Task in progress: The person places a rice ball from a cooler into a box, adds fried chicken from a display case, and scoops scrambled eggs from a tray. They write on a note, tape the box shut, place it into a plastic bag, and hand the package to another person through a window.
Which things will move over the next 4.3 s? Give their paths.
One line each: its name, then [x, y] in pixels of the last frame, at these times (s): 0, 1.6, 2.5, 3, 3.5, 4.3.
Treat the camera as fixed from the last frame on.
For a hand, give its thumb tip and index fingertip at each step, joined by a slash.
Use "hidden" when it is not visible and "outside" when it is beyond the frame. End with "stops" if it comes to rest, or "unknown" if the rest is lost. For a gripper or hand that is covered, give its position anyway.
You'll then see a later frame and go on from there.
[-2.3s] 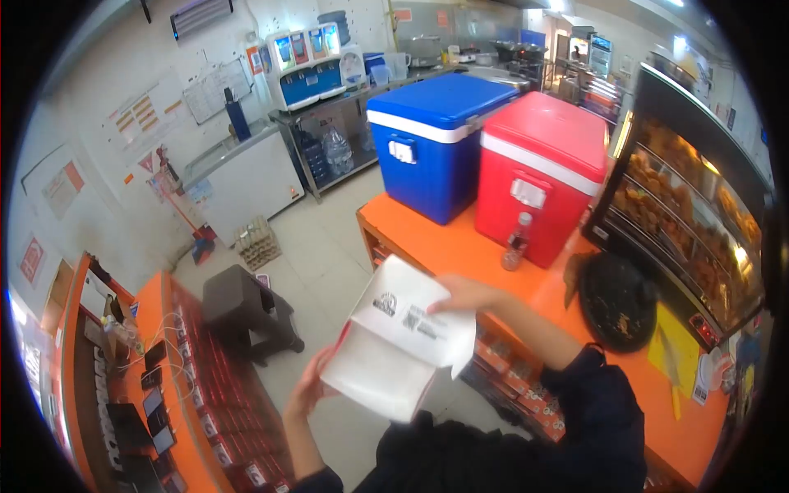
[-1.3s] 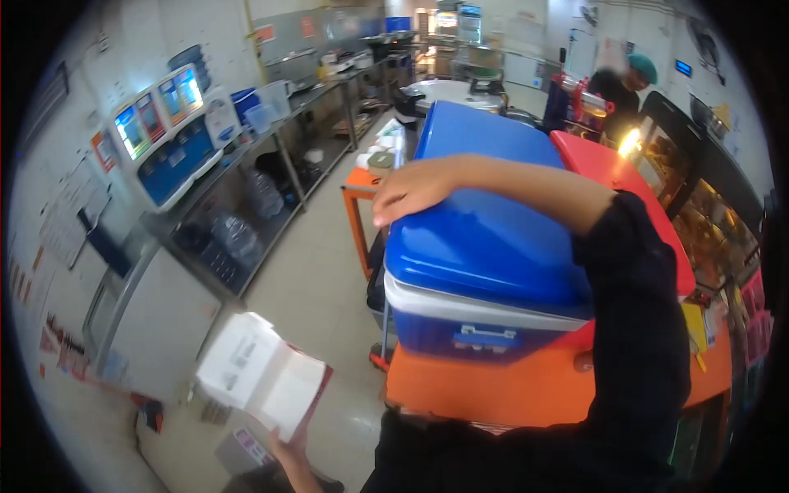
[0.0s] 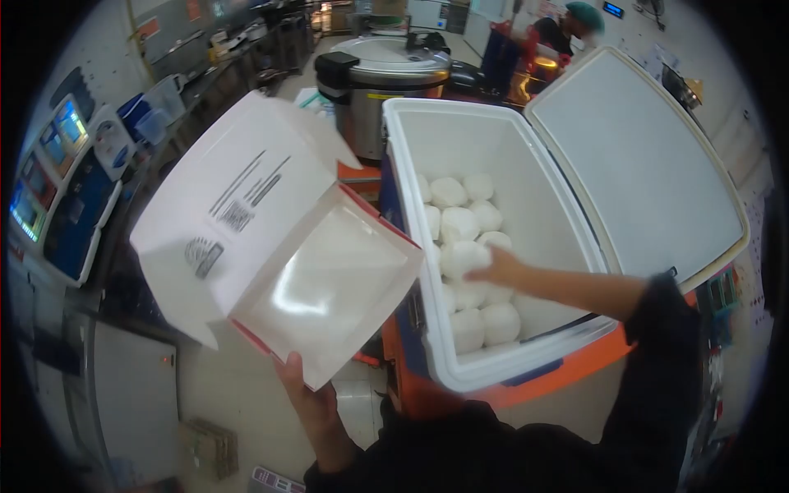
white and red takeout box: [277, 246] hidden [678, 325] [679, 285] [683, 279] [683, 279]
blue cooler with hinged lid: [530, 228] hidden [485, 261] stops
wrapped white rice ball: [465, 260] [684, 290] stops

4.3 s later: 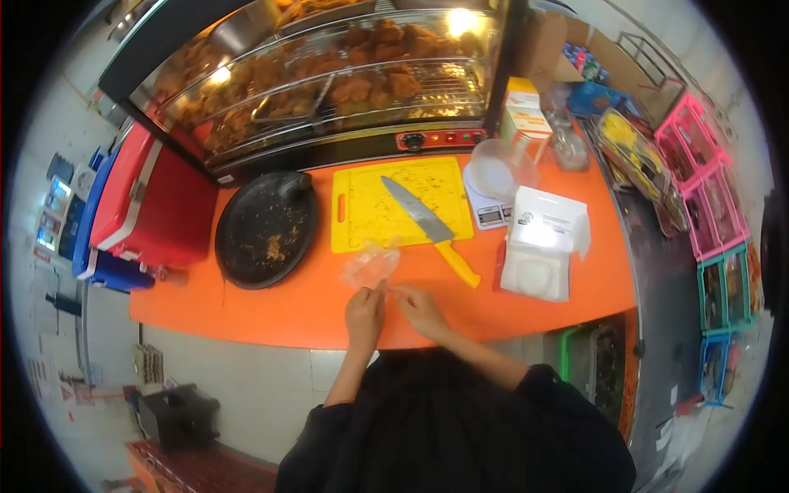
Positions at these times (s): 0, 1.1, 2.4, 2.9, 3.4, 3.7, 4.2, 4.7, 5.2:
left hand: [379, 293]/[379, 283] [341, 332]/[348, 321] [225, 319]/[219, 315] [226, 319]/[220, 314] [226, 320]/[221, 314] [226, 320]/[222, 314] [216, 318]/[212, 313] [70, 377]/[63, 361] [74, 346]/[68, 331]
right hand: [403, 294]/[399, 283] [420, 228]/[387, 211] [383, 267]/[366, 252] [371, 271]/[353, 253] [399, 256]/[384, 253] [386, 227]/[373, 220] [407, 243]/[404, 238] [378, 239]/[384, 236] [415, 249]/[403, 247]

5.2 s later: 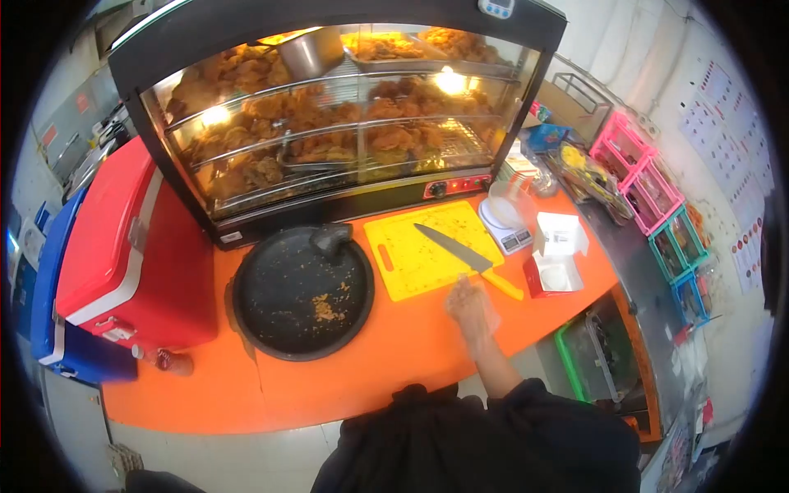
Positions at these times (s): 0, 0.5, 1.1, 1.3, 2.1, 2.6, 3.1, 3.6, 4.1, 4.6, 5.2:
wrapped white rice ball: [557, 276] [557, 276] [557, 276] [557, 276] [557, 276] [560, 277] [573, 277] [547, 296] [600, 283] [613, 287] [609, 285]
right hand: [473, 279]/[461, 280] [479, 277]/[464, 275] [491, 289]/[480, 285] [496, 298]/[484, 291] [596, 280]/[594, 277] [549, 281]/[554, 262] [587, 272]/[576, 252] [601, 251]/[584, 251] [614, 268]/[595, 258] [628, 267]/[604, 262] [637, 276]/[605, 257]

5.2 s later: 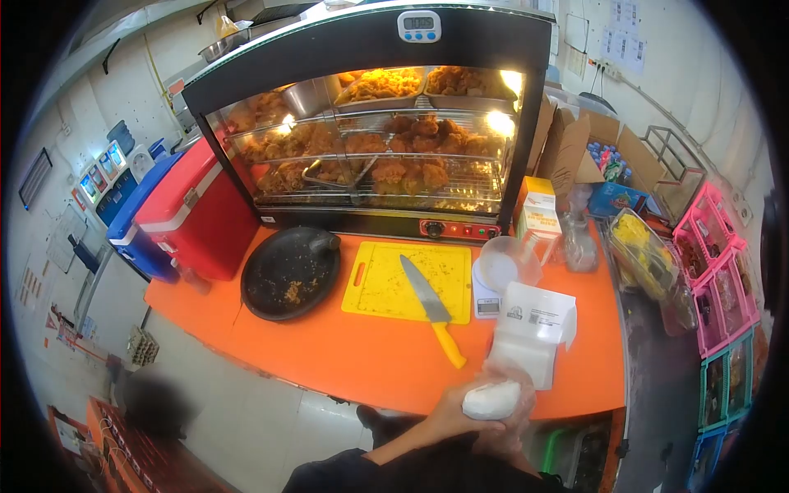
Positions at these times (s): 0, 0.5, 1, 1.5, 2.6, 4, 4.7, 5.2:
wrapped white rice ball: [491, 399] [494, 394] [490, 370] [510, 355] [505, 358] [505, 359] [503, 359] hidden
left hand: [500, 426]/[500, 377] [505, 419]/[503, 374] [478, 368]/[480, 355] [425, 368]/[433, 359] [314, 368]/[310, 362] [289, 362]/[272, 363] unknown
right hand: [525, 413]/[509, 362] [499, 407]/[508, 365] [481, 378]/[502, 345] [503, 358]/[528, 341] [497, 354]/[519, 352] [512, 351]/[517, 355] [512, 352]/[518, 349] [492, 284]/[506, 270]

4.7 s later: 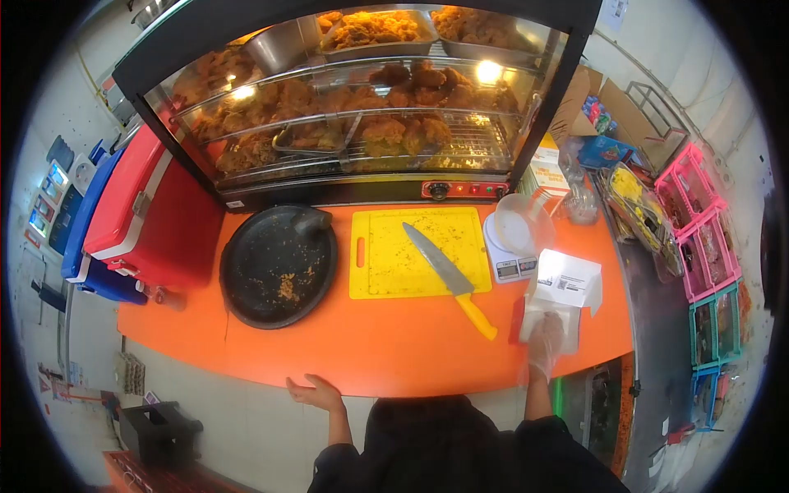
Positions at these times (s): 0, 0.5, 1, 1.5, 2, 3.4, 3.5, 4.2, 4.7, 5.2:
sliding glass door of display case: [444, 96] [444, 96] [444, 96] [419, 89] [269, 107] [269, 107] [269, 107] [269, 107] [269, 107] [269, 94]
fried chicken piece: hidden hidden hidden hidden hidden [405, 123] [424, 157] [576, 331] [557, 330] [558, 331]
right hand: [545, 318]/[548, 312] [542, 260]/[555, 245] [508, 132]/[531, 110] [476, 112]/[491, 108] [381, 99]/[375, 90] [423, 108]/[398, 106] [458, 142]/[424, 132] [588, 321]/[582, 320] [569, 321]/[582, 310] [607, 353]/[616, 341]

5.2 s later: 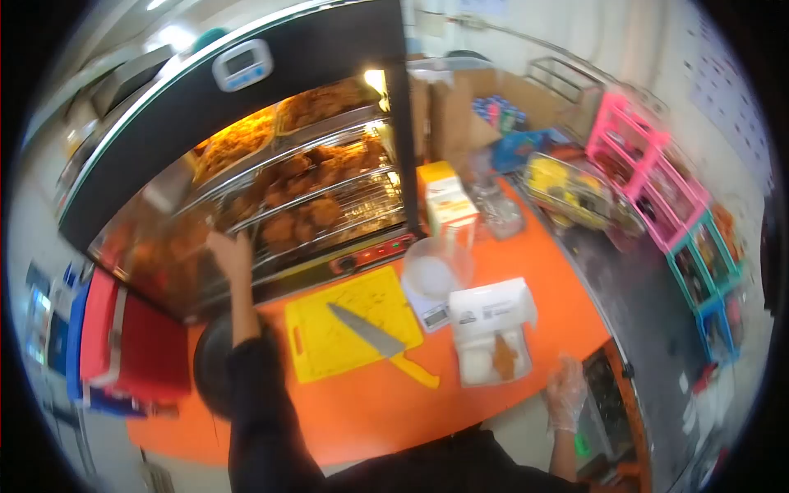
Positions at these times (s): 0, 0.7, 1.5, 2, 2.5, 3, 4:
sliding glass door of display case: [166, 240] [291, 188] [336, 184] stops
black serving spoon: hidden [575, 199] [575, 199] [563, 189] [585, 218] [586, 222] [481, 340]
portion of scrambled eggs: hidden hidden [605, 182] [605, 182] [605, 182] [606, 193] [492, 339]
left hand: [240, 227]/[221, 225] [360, 205]/[345, 178] [530, 184]/[514, 168] [552, 196]/[533, 188] [551, 196]/[532, 187] [551, 195]/[533, 187] [464, 375]/[457, 364]
right hand: [560, 368]/[566, 353] [601, 217]/[598, 213] [588, 190]/[584, 181] [576, 181]/[569, 170] [603, 202]/[599, 197] [604, 208]/[602, 201] [487, 335]/[481, 340]

